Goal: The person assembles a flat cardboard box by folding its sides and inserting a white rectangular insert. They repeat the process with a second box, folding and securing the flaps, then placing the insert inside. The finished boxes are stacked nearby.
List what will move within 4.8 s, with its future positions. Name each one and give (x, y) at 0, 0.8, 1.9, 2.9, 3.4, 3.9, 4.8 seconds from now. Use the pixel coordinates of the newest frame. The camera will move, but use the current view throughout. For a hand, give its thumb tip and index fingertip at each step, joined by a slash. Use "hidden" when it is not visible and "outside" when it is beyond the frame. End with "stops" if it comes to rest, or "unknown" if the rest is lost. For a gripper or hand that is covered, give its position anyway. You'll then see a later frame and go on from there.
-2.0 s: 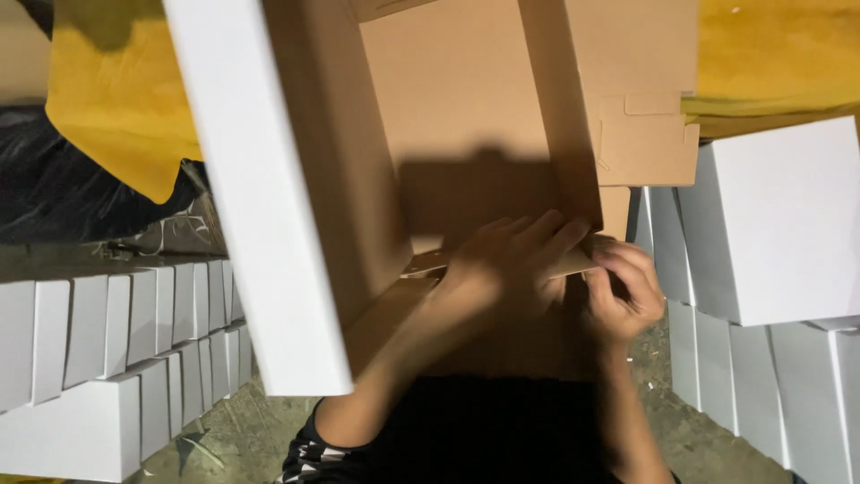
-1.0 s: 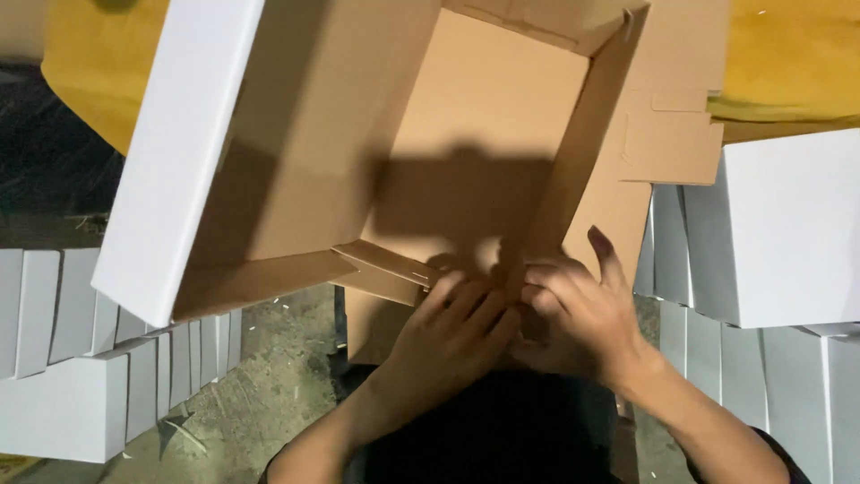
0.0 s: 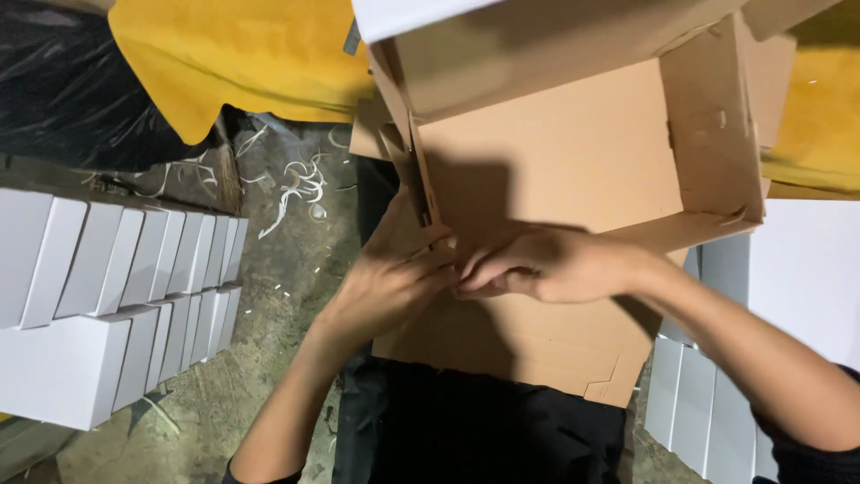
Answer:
white cardboard shoebox: (558, 128) (573, 112) (561, 115) (586, 264) (542, 238) (626, 178) (617, 165)
left hand: (457, 274)/(451, 273) (420, 154)/(412, 115) (421, 154)/(408, 119) (360, 298)/(314, 231) (395, 260)/(380, 206) (474, 173)/(461, 91) (489, 37)/(485, 15)
right hand: (495, 285)/(477, 300) (435, 119)/(440, 120) (404, 141)/(434, 119) (699, 464)/(673, 418) (670, 349)/(663, 340) (758, 255)/(815, 188) (825, 101)/(799, 80)

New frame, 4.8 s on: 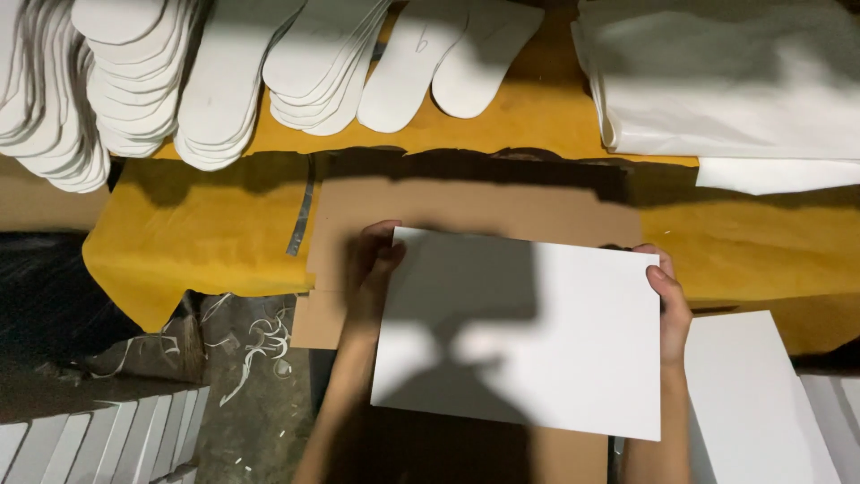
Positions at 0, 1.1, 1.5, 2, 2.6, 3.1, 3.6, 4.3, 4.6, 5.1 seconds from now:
white cardboard shoebox: (519, 332) (392, 473) outside outside outside outside outside hidden hidden hidden
brown and white cardboard box blank: (477, 215) (477, 215) (477, 215) (477, 215) (477, 215) (477, 215) (477, 215) (477, 215) (487, 298) (487, 285)
left hand: (396, 244)/(394, 224) outside/(277, 464) outside outside outside outside outside outside outside (473, 470)/(450, 426)
right hand: (654, 272)/(636, 251) (491, 422)/(485, 373) (446, 369)/(439, 350) (418, 392)/(413, 375) (417, 389)/(410, 367) (411, 395)/(404, 374) (410, 393)/(406, 374) outside outside (512, 476)/(517, 470)

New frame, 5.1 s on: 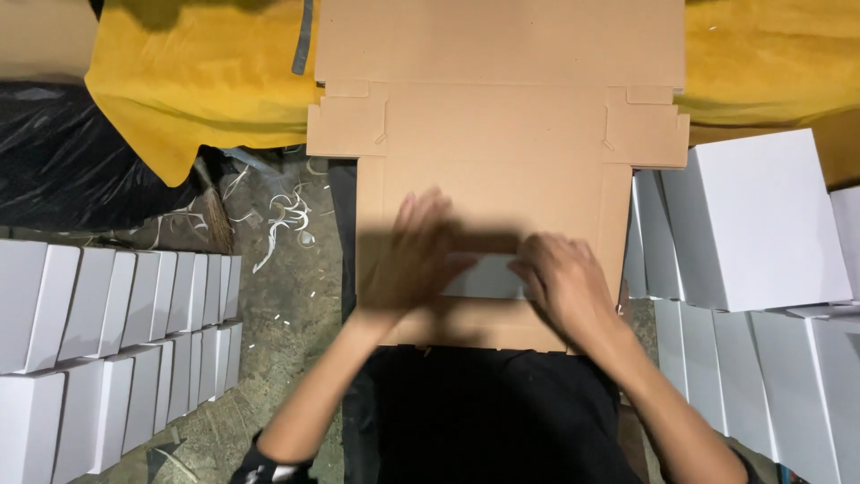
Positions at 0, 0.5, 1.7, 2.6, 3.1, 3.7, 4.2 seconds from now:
brown and white cardboard box blank: (497, 141) (497, 149) (502, 139) (507, 171) (521, 185) (533, 177) (517, 159)
left hand: (479, 262)/(456, 224) (477, 305)/(446, 266) (397, 259)/(366, 252) (405, 352)/(388, 336) (403, 356)/(396, 319) (388, 342)/(383, 336) (442, 311)/(445, 312)
right hand: (516, 268)/(521, 266) (506, 309)/(538, 289) (623, 268)/(638, 258) (621, 358)/(620, 336) (665, 355)/(653, 343) (693, 345)/(709, 343) (576, 311)/(577, 316)

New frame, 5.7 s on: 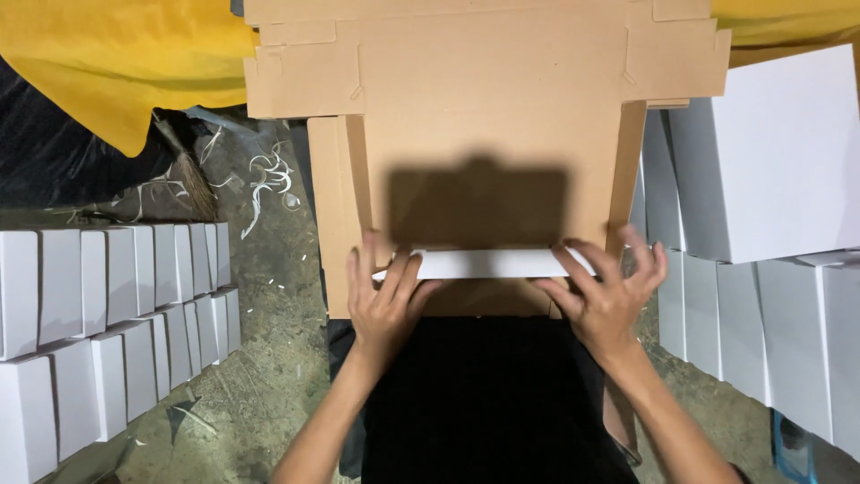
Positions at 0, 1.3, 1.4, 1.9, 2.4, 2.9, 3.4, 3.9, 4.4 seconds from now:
brown and white cardboard box blank: (490, 108) (491, 114) (498, 113) (490, 114) (481, 94) (480, 100) (467, 94) (438, 78) (436, 94)
left hand: (444, 278)/(422, 256) (414, 276)/(423, 260) (405, 273)/(418, 261) (387, 292)/(415, 265) (280, 140)/(265, 124) (453, 170)/(446, 127) (276, 3)/(261, 2) (290, 16)/(239, 4) outside/(233, 17)
right hand: (537, 277)/(553, 252) (561, 266)/(555, 255) (568, 260)/(559, 256) (552, 266)/(550, 246) (709, 93)/(700, 88) (494, 141)/(516, 106) outside (555, 0)/outside (521, 29)/(511, 3)

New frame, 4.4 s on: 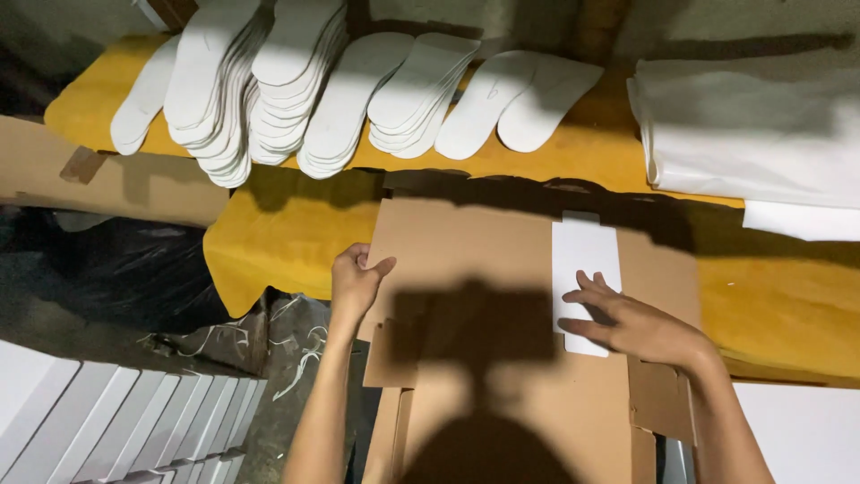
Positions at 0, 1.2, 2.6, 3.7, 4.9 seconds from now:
brown and white cardboard box blank: (497, 352) (512, 356) (469, 338) (473, 302) (518, 340)
left hand: (391, 260)/(369, 269) (472, 284)/(483, 253) (338, 229)/(345, 217) (291, 270)/(253, 259) (291, 327)/(328, 270)
right hand: (569, 331)/(562, 305) (594, 308)/(564, 285) (669, 223)/(656, 217) (433, 242)/(423, 208) (711, 472)/(614, 398)

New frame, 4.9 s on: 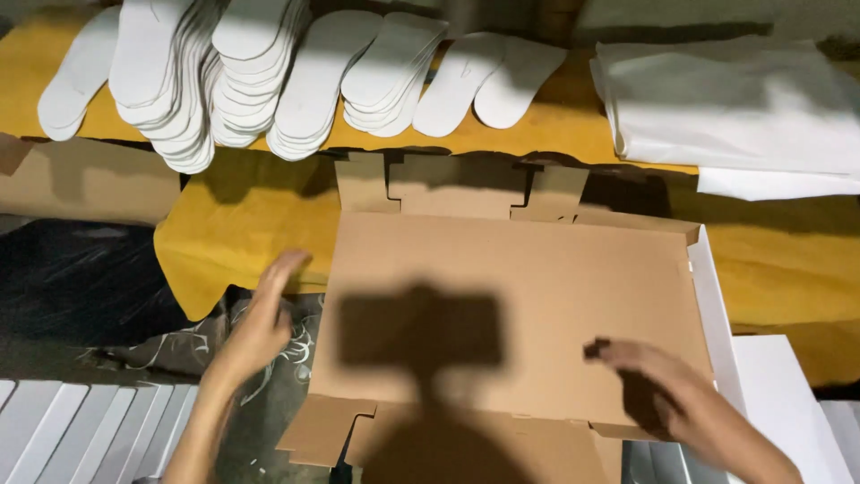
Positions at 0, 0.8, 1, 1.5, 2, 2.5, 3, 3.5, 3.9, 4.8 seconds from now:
brown and white cardboard box blank: (504, 316) (560, 325) (556, 328) (558, 336) (562, 344) (569, 355) (563, 343) (557, 335) (565, 341) (531, 338)
left hand: (272, 320)/(309, 259) (411, 449)/(452, 432) (437, 449)/(464, 438) (433, 444)/(466, 431) (457, 461)/(466, 474) outside/(372, 459) outside/(420, 476) (417, 458)/(415, 433) (490, 469)/(462, 415) (537, 478)/(576, 445)
right hand: (684, 418)/(598, 361) (567, 451)/(586, 467) (537, 444)/(559, 460) (532, 466)/outside (531, 478)/(535, 483) outside outside/(571, 466) (559, 465)/(566, 437) (556, 450)/(563, 440) (573, 444)/(579, 446)

